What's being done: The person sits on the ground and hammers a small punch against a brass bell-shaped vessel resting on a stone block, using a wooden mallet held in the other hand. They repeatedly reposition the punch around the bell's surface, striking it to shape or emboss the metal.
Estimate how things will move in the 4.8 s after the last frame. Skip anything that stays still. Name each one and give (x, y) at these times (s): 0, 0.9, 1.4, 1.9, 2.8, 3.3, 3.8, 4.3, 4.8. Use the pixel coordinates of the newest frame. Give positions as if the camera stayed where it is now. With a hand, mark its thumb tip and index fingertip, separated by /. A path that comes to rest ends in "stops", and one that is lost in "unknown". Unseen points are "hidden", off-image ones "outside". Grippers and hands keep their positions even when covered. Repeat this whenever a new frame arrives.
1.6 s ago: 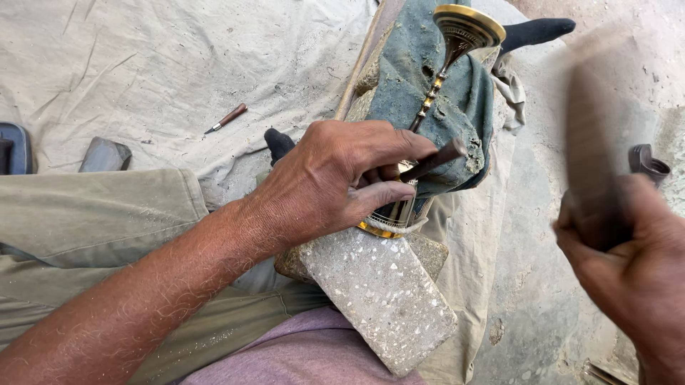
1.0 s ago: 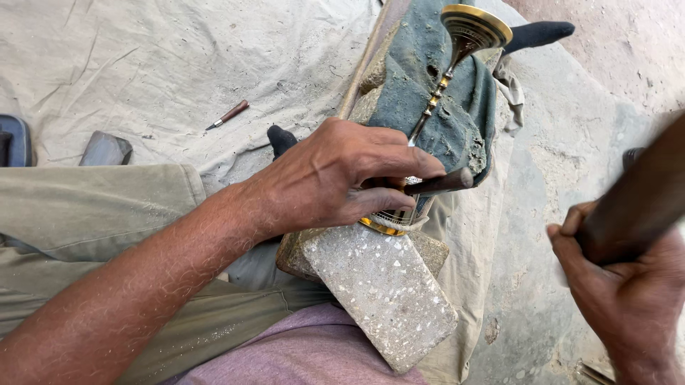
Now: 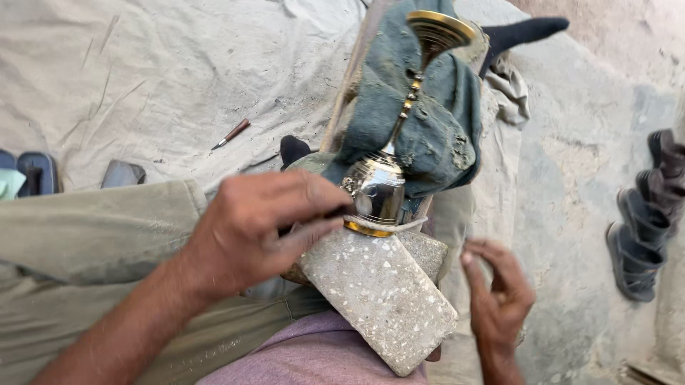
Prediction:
wooden mallet stick: hidden hidden hidden (440, 292) (467, 233) (514, 272) (558, 162) (497, 130) (620, 160)
dark metal punch: (321, 217) (396, 250) (401, 246) (387, 144) (468, 184) (462, 199) (448, 149) (410, 152) (441, 151)
left hand: (340, 221)/(353, 198) (368, 262)/(391, 232) (368, 255)/(391, 228) (393, 184)/(392, 148) (462, 174)/(470, 177) (452, 188)/(455, 195) (432, 175)/(451, 139) (422, 171)/(411, 146) (435, 177)/(442, 139)
right hand: (462, 256)/(468, 241) (418, 27)/(430, 35) (456, 28)/(450, 12) (410, 294)/(436, 239) (443, 284)/(455, 263) (441, 297)/(458, 280) (510, 227)/(520, 195) (555, 154)/(557, 113) (571, 186)/(604, 144)

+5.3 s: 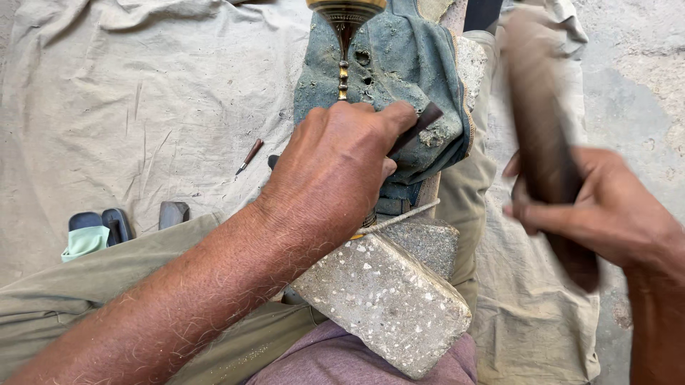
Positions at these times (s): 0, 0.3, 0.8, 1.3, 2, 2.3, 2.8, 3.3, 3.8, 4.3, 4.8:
wooden mallet stick: (546, 150) (515, 200) (573, 243) (587, 213) (580, 61) (434, 126) (642, 102) (553, 124) (511, 203) (520, 251) (587, 286)
dark metal punch: (409, 132) (422, 165) (422, 199) (416, 170) (343, 155) (328, 169) (371, 149) (388, 145) (421, 180) (421, 209) (422, 181)
left hand: (389, 163)/(400, 128) (391, 163)/(423, 145) (397, 192)/(431, 188) (388, 190)/(423, 158) (359, 178)/(338, 138) (350, 180)/(326, 160) (376, 181)/(364, 133) (388, 180)/(387, 133) (393, 204)/(421, 169) (396, 210)/(442, 201) (407, 199)/(451, 180)
right hand: (506, 208)/(512, 179) (492, 241)/(501, 221) (477, 275)/(491, 261) (492, 253)/(503, 242) (506, 139)/(501, 86) (504, 145)/(481, 72) (596, 90)/(603, 50) (514, 193)/(527, 154) (491, 250)/(505, 231) (472, 268)/(487, 260) (504, 259)/(526, 259)

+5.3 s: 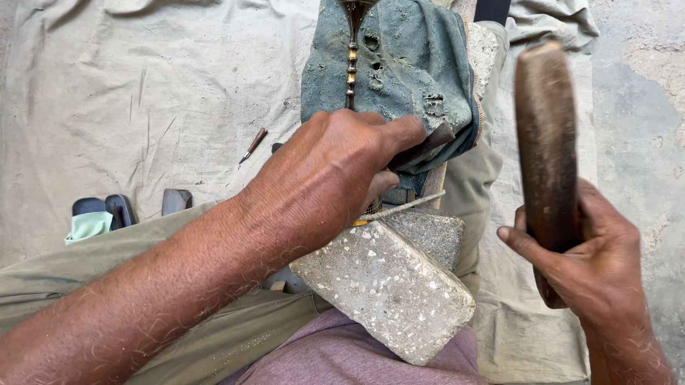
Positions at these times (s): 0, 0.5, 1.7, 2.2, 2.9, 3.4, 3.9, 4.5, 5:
wooden mallet stick: (548, 171) (608, 121) (614, 131) (493, 118) (530, 214) (516, 245) (598, 204) (618, 129) (511, 155)
dark metal punch: (415, 153) (402, 142) (382, 140) (398, 142) (433, 183) (435, 209) (411, 150) (390, 158) (368, 175)
left hand: (395, 184)/(414, 138) (383, 172)/(398, 134) (391, 170)/(380, 133) (397, 171)/(398, 131) (401, 194)/(442, 172) (402, 203)/(426, 203) (402, 189)/(411, 147) (390, 184)/(392, 144) (379, 189)/(371, 151)
right hand: (507, 233)/(532, 193) (525, 189)/(547, 124) (545, 165)/(574, 100) (540, 199)/(548, 169) (492, 258)/(507, 242) (471, 267)/(486, 256) (522, 249)/(548, 216) (548, 198)/(562, 160) (562, 188)/(554, 138)

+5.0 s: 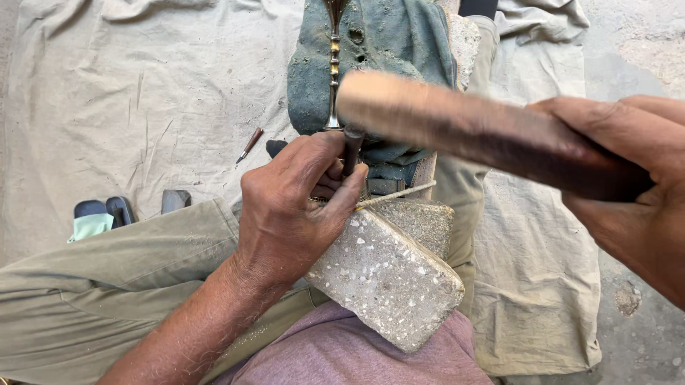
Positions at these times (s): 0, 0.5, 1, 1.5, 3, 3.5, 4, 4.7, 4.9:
wooden mallet stick: (492, 136) (603, 92) (489, 136) (517, 127) (512, 155) (604, 135) (511, 211) (508, 224) (578, 219)
dark metal punch: (350, 157) (358, 142) (372, 152) (399, 142) (382, 150) (406, 148) (404, 171) (411, 183) (401, 169)
left hand: (361, 171)/(351, 134) (373, 164)/(355, 140) (380, 166)/(374, 134) (389, 175)/(394, 135) (381, 171)/(373, 144) (389, 176)/(394, 148) (383, 192)/(417, 154) (379, 194)/(437, 170) (384, 195)/(433, 153)
right hand: (542, 166)/(532, 118) (554, 160)/(579, 111) (533, 164)/(547, 102) (520, 206)/(539, 155) (540, 199)/(550, 131) (543, 206)/(560, 164) (476, 262)/(493, 238) (468, 266)/(490, 243) (492, 245)/(522, 215)

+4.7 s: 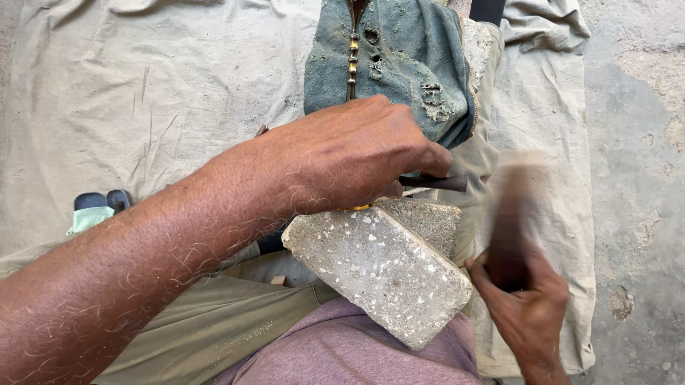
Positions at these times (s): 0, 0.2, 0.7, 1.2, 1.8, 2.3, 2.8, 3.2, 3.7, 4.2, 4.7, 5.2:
wooden mallet stick: (514, 225) (586, 220) (615, 192) (522, 121) (675, 148) (607, 126) (547, 198) (473, 232) (468, 230) (472, 242) (474, 230) (486, 209)
dark metal punch: (426, 182) (419, 167) (393, 140) (363, 142) (378, 143) (396, 134) (416, 143) (317, 214) (293, 203) (283, 220) (269, 164) (278, 109)
left hand: (395, 191)/(452, 169) (401, 192)/(451, 152) (386, 174)/(398, 130) (371, 168)/(364, 121) (383, 173)/(377, 125) (397, 168)/(404, 113) (396, 147)/(415, 120) (336, 210)/(337, 195) (338, 204)/(332, 188) (329, 215)/(326, 192) (291, 170)/(293, 149) (285, 136)/(293, 103)
right hand: (473, 266)/(496, 244) (501, 245)/(531, 216) (569, 189)/(621, 143) (560, 161)/(567, 137) (591, 144)/(637, 74) (542, 199)/(581, 138) (501, 238)/(521, 199) (454, 235)/(455, 217) (454, 227)/(453, 211) (457, 238)/(458, 224) (463, 230)/(457, 218) (470, 232)/(466, 223)

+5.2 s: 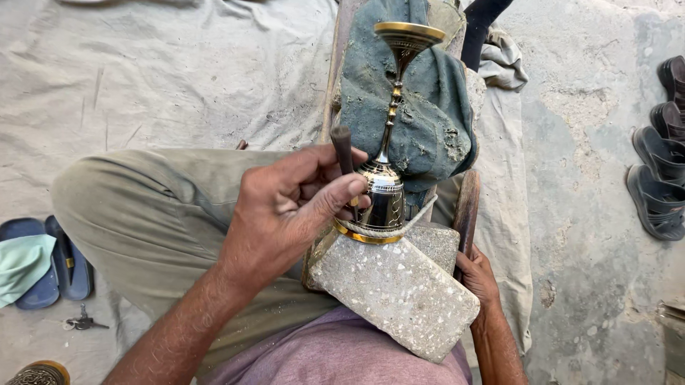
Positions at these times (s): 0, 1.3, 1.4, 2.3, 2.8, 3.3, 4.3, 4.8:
wooden mallet stick: (464, 230) (451, 76) (453, 58) (399, 61) (430, 49) (627, 71) (679, 327) (634, 301)
dark metal punch: (347, 166) (343, 179) (343, 178) (326, 179) (349, 171) (401, 174) (429, 242) (399, 126)
left hand: (356, 192)/(359, 160) (366, 200)/(343, 173) (367, 200)/(344, 178) (360, 190)/(334, 187) (373, 192)/(350, 172) (398, 209)/(397, 166) (398, 243)/(431, 241) (395, 167)/(429, 142)
right hand: (453, 250)/(447, 242) (526, 111)/(513, 69) (526, 105)/(510, 65) (522, 108)/(510, 66) (526, 116)/(517, 76) (580, 197)/(595, 162) (536, 280)/(558, 284) (516, 267)/(545, 262)

